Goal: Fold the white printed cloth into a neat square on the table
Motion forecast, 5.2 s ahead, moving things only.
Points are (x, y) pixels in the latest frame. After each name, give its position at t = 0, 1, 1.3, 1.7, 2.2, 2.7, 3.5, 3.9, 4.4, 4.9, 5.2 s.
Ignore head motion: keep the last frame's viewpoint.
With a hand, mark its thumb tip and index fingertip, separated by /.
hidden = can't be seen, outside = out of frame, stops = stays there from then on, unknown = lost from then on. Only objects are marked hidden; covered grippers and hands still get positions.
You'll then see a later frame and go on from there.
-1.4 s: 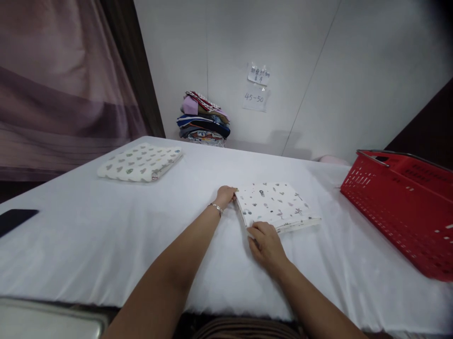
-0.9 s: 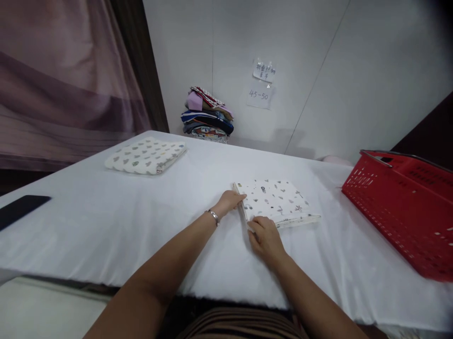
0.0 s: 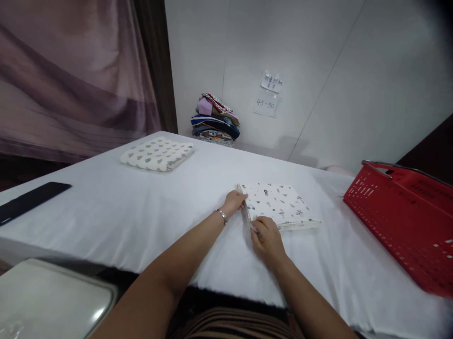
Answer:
left hand: (247, 195)/(244, 199) (240, 185)/(240, 190) (247, 183)/(243, 178) (259, 198)/(259, 191) (266, 215)/(267, 207) (266, 215)/(267, 207) (266, 217)/(266, 208) (266, 217)/(266, 209) (266, 218)/(268, 209) (266, 229)/(273, 222) (266, 230)/(273, 222)
right hand: (254, 230)/(250, 223) (253, 231)/(247, 222) (253, 231)/(248, 221) (250, 236)/(248, 220) (282, 236)/(273, 228) (314, 212)/(316, 217) (309, 216)/(314, 219) (307, 215)/(314, 219) (309, 216)/(313, 219) (312, 217)/(314, 219) (292, 200)/(296, 191)

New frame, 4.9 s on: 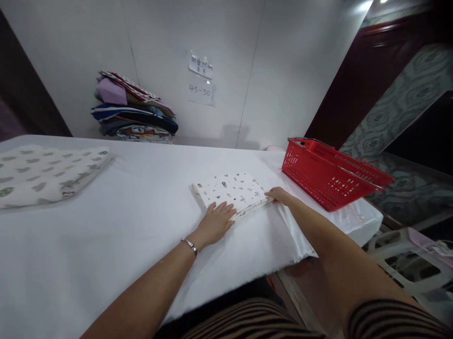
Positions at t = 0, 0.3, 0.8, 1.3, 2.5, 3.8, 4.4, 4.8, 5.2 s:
folded white cloth with small mixed prints: (232, 195) (229, 194) (227, 195) (230, 195) (231, 195) (235, 195) (240, 207) stops
left hand: (233, 221)/(237, 212) (233, 222)/(238, 212) (233, 223)/(237, 212) (234, 224)/(237, 212) (232, 221)/(237, 211) (198, 207)/(209, 197) (193, 202)/(190, 190) (211, 207)/(203, 202) (212, 197)/(206, 196)
right hand: (266, 194)/(268, 195) (248, 185)/(250, 176) (223, 188)/(224, 177) (190, 198)/(192, 185) (211, 180)/(214, 175) (249, 183)/(253, 182) (255, 195)/(257, 192) unknown

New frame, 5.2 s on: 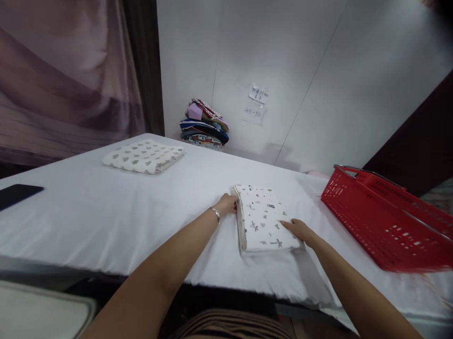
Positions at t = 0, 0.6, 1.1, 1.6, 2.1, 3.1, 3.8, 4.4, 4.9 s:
folded white cloth with small mixed prints: (265, 218) (266, 218) (264, 217) (261, 218) (247, 208) stops
left hand: (243, 199)/(237, 196) (249, 204)/(243, 210) (246, 204)/(243, 208) (247, 205)/(243, 207) (235, 197)/(232, 197) (227, 193)/(220, 190) stops
right hand: (282, 219)/(288, 221) (282, 220)/(281, 226) (283, 213)/(276, 220) (280, 211)/(275, 215) (269, 203)/(268, 201) (228, 193)/(230, 196) (228, 195)/(230, 197) (229, 193)/(230, 197) (229, 190)/(229, 195)

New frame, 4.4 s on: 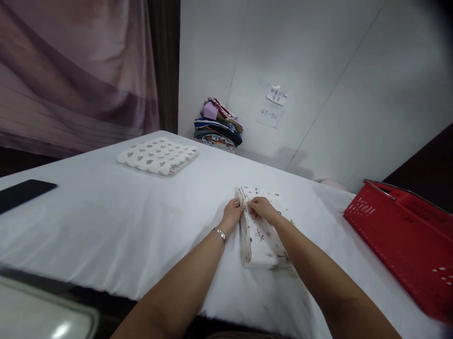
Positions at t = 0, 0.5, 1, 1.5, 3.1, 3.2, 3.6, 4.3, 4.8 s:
right hand: (247, 204)/(249, 209) (247, 200)/(247, 205) (245, 197)/(245, 202) (248, 195)/(247, 198) (243, 198)/(243, 200) (242, 196)/(243, 200) (247, 224)/(246, 224) (251, 223)/(251, 223) (251, 220)/(247, 225)

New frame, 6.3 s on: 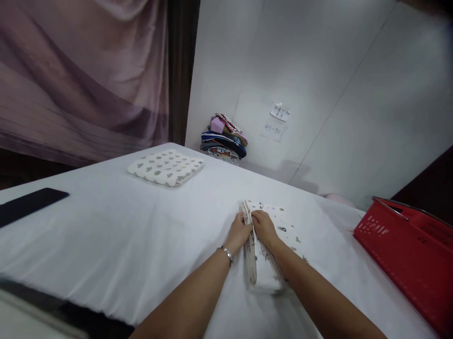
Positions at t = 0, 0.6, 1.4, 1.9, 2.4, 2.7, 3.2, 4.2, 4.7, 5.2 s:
right hand: (253, 217)/(247, 216) (251, 213)/(246, 212) (248, 208)/(245, 204) (246, 203)/(243, 200) (240, 206)/(239, 200) (240, 206)/(238, 199) (270, 240)/(262, 227) (264, 259)/(264, 239) (253, 261)/(252, 242) (253, 261)/(253, 241)

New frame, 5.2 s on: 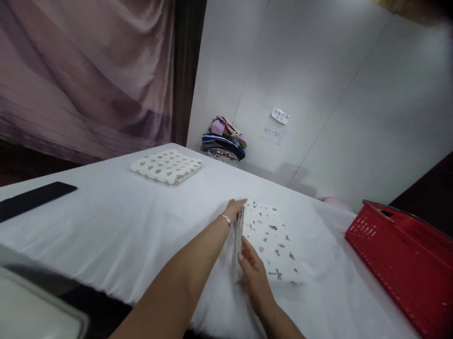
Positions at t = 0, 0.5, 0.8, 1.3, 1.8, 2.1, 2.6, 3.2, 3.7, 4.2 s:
folded white cloth with small mixed prints: (268, 241) (261, 239) (263, 239) (265, 232) (268, 232) (268, 233) (275, 242) (286, 252) (281, 248) (276, 238)
right hand: (240, 254)/(243, 236) (275, 232)/(275, 221) (283, 223)/(288, 221) (281, 216)/(287, 214) (291, 241)/(294, 239) (293, 252)/(295, 245) (308, 259)/(311, 249) (325, 264)/(333, 262) (316, 253)/(324, 248) (300, 230)/(303, 222)

